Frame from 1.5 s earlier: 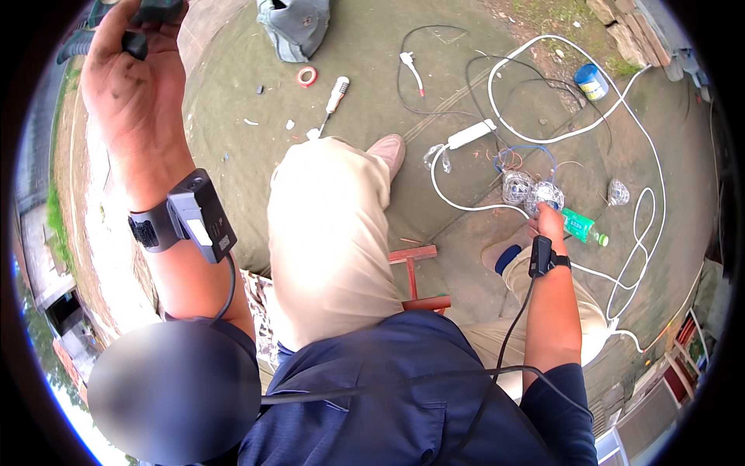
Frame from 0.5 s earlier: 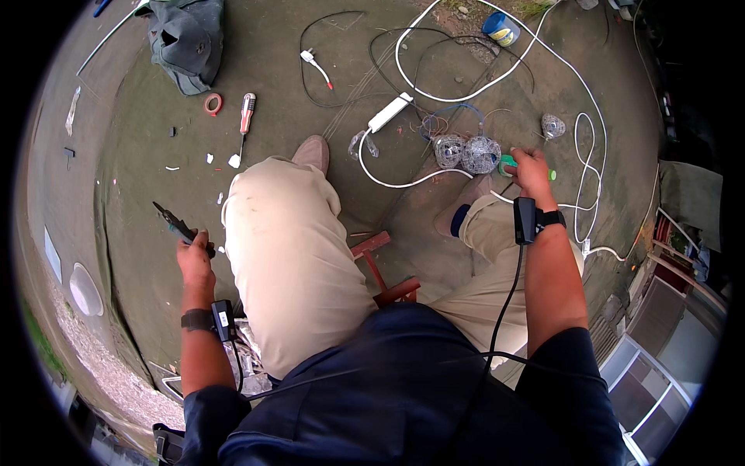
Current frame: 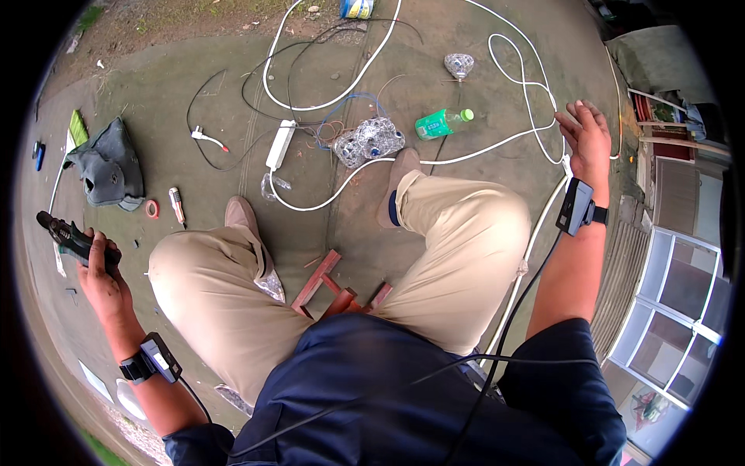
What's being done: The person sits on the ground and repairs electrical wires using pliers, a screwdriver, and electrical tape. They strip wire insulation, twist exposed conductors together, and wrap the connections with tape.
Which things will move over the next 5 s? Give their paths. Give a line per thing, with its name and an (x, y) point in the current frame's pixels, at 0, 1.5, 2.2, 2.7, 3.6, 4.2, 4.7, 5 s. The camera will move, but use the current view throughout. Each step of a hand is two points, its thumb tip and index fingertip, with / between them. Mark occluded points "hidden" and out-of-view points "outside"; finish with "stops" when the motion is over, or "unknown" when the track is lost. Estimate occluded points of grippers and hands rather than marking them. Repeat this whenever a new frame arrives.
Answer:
green-handled wire stripper pliers: (74, 241) (239, 95) (252, 81) (236, 81) (241, 86) (251, 58) (270, 79) (312, 102)
wire-mesh globe lamp with black cord: (459, 65) hidden (466, 73) (514, 178) (565, 181) (224, 108) (334, 75) (312, 83)
left hand: (98, 238)/(96, 228) (254, 123)/(252, 115) (278, 116)/(272, 106) (274, 116)/(262, 102) (290, 127)/(274, 104) (298, 119)/(266, 89) (323, 163)/(307, 118) (332, 185)/(322, 146)
right hand: (578, 102)/(580, 103) (410, 184)/(413, 189) (490, 184)/(482, 188) (584, 206)/(577, 205) (701, 226)/(689, 219) unknown

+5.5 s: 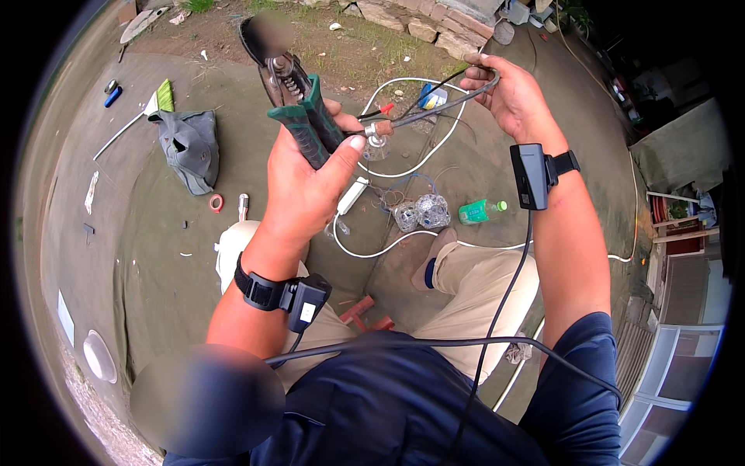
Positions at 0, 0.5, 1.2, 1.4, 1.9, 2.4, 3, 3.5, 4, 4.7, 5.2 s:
green-handled wire stripper pliers: (296, 99) (290, 92) (308, 95) (305, 96) (312, 99) (152, 145) (257, 264) (259, 255) (259, 255) (259, 255) hidden
stars-and-stripes screwdriver: (243, 207) (243, 207) (243, 207) (243, 207) (243, 207) (243, 207) (243, 207) (241, 201) (267, 205) (266, 135) (423, 104)
wire-mesh globe lamp with black cord: (375, 144) (382, 161) (385, 166) (388, 164) (402, 165) (367, 165) (328, 154) (336, 143) (353, 135) (382, 136) (434, 143)
left hand: (357, 141)/(337, 112) (352, 130)/(327, 102) (359, 145)/(335, 111) (360, 141)/(336, 109) (353, 149)/(332, 134) (152, 140)/(170, 143) (267, 282)/(254, 277) (256, 224)/(244, 206) (266, 219)/(263, 214) (261, 136)/(252, 127) (387, 106)/(378, 80)
right hand: (484, 57)/(471, 59) (371, 138)/(366, 105) (388, 151)/(385, 137) (408, 139)/(394, 141) (447, 118)/(421, 118) (442, 100)/(426, 98) (388, 93)/(382, 94) (394, 103)/(388, 107) (424, 113)/(417, 116) (463, 114)/(452, 113) (500, 125)/(488, 120)

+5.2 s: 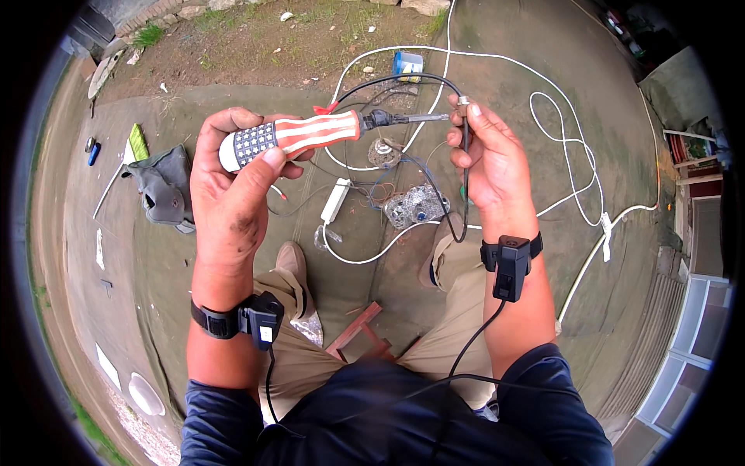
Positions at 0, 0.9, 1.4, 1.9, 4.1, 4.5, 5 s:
stars-and-stripes screwdriver: (320, 130) (346, 135) (351, 137) (351, 141) (342, 141) (338, 139) (330, 137)
wire-mesh globe lamp with black cord: (384, 153) (393, 151) (398, 153) stops
left hand: (271, 152)/(256, 114) (296, 155)/(278, 120) (304, 154)/(289, 128) (304, 157)/(294, 142) (283, 148)/(275, 124) (278, 148)/(272, 125) (248, 128)/(272, 133)
right hand: (475, 106)/(457, 101) (472, 111)/(447, 105) (474, 111)/(453, 104) (474, 112)/(454, 104) (464, 113)/(447, 108) (461, 114)/(444, 107) (451, 115)/(436, 110)

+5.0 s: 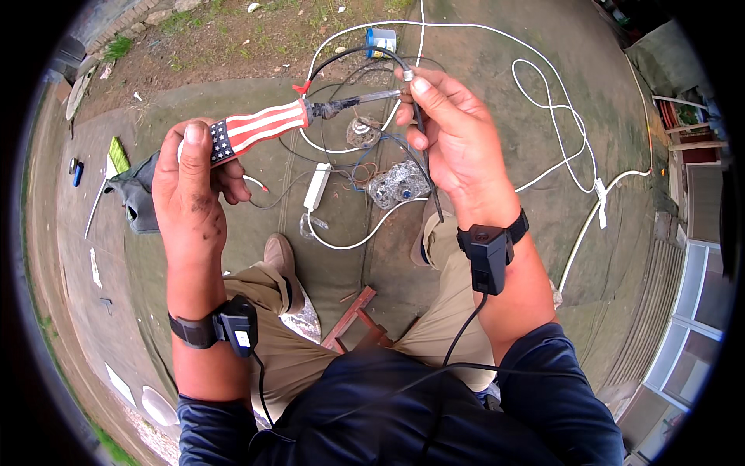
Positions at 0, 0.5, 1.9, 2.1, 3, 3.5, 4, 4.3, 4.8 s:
stars-and-stripes screwdriver: (279, 120) (298, 205) (228, 188) (153, 187) (220, 201) (204, 200) (218, 196) (219, 193) (224, 191)
wire-mesh globe lamp with black cord: (362, 133) (341, 138) (290, 199) (289, 216) (312, 218) (307, 243) (348, 284) (354, 303) (356, 303)
left hand: (192, 126)/(222, 126) (297, 136)/(309, 132) (191, 92)/(226, 78) (58, 143)/(73, 120) (217, 109)/(237, 112) (176, 103)/(199, 102) (184, 103)/(205, 102) (184, 102)/(205, 101) (192, 102)/(211, 103)
right hand: (419, 80)/(401, 77) (390, 90)/(364, 102) (330, 131)/(324, 121) (326, 153)/(322, 141) (311, 185)/(308, 184) (312, 195)/(302, 190) (300, 206)/(287, 209) (297, 212)/(282, 216) (299, 213)/(282, 215)

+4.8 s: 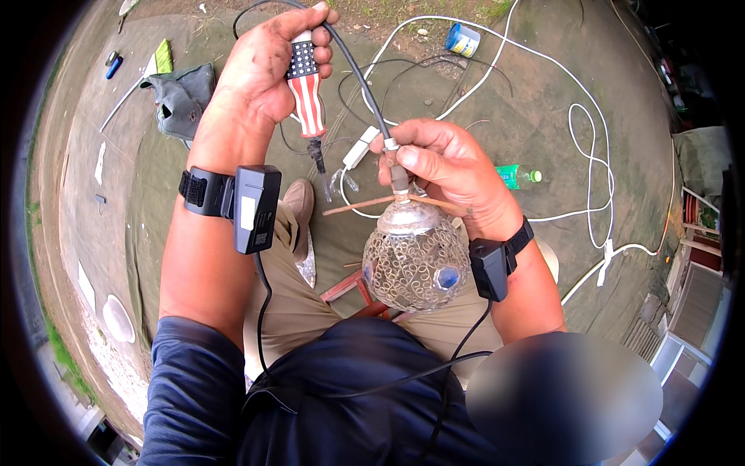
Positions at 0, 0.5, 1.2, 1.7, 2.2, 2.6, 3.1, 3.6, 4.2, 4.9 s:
stars-and-stripes screwdriver: (309, 105) (329, 105) (340, 62) (346, 60) (351, 53) (358, 52) (353, 58) (347, 62) (346, 60) (343, 69)
wire-mesh globe lamp with black cord: (414, 256) (430, 240) (456, 198) (452, 200) (452, 192) (456, 191) (453, 193) (453, 196) (450, 200) (445, 201)
left hand: (319, 8)/(333, 18) (316, 29)/(319, 31) (268, 18)/(274, 12) (276, 18)/(283, 9) (312, 5)/(301, 14) (329, 19)/(309, 4) (311, 26)/(309, 20) (319, 35)/(301, 19) (309, 26)/(309, 15) (311, 48)/(303, 21)
right hand: (402, 148)/(373, 146) (422, 133)/(419, 117) (477, 100)/(477, 83) (471, 101)/(473, 83) (473, 100)/(477, 83) (476, 99)/(479, 83) (471, 104)/(473, 86) (466, 104)/(466, 87) (461, 106)/(460, 90) (457, 111)/(455, 93)

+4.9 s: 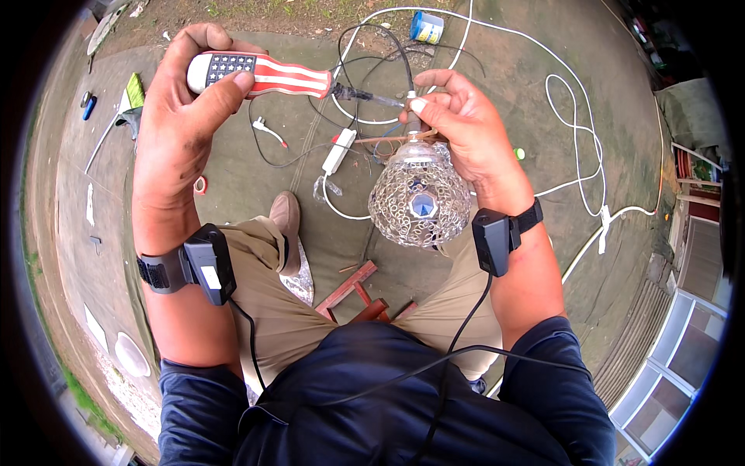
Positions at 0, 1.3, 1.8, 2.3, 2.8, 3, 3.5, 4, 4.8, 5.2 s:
green-handled wire stripper pliers: hidden hidden hidden hidden (256, 250) (256, 250) (256, 250) (258, 248) (159, 142) (319, 66)
stars-and-stripes screwdriver: (291, 79) (302, 82) (105, 93) (193, 225) (212, 210) (227, 207) (227, 207) (227, 207) (227, 207) hidden
wire-mesh globe lamp with black cord: (419, 198) (432, 194) (410, 196) (398, 196) (365, 190) (359, 190) (344, 191) (357, 180) (404, 177) (407, 195)
left hand: (244, 69)/(235, 42) (262, 73)/(249, 52) (84, 95)/(97, 84) (187, 230)/(194, 232) (214, 221)/(217, 223) (236, 234)/(233, 239) (290, 271)/(284, 265) (277, 264)/(270, 261) (168, 171)/(169, 155) (314, 112)/(311, 98)
right hand: (418, 101)/(414, 82) (427, 96)/(423, 79) (413, 107)/(404, 103) (394, 117)/(395, 119) (368, 127)/(375, 132) (362, 127)/(370, 131) (348, 133)/(357, 136) (363, 114)/(369, 120) (405, 75)/(395, 79) (393, 105)/(385, 108)

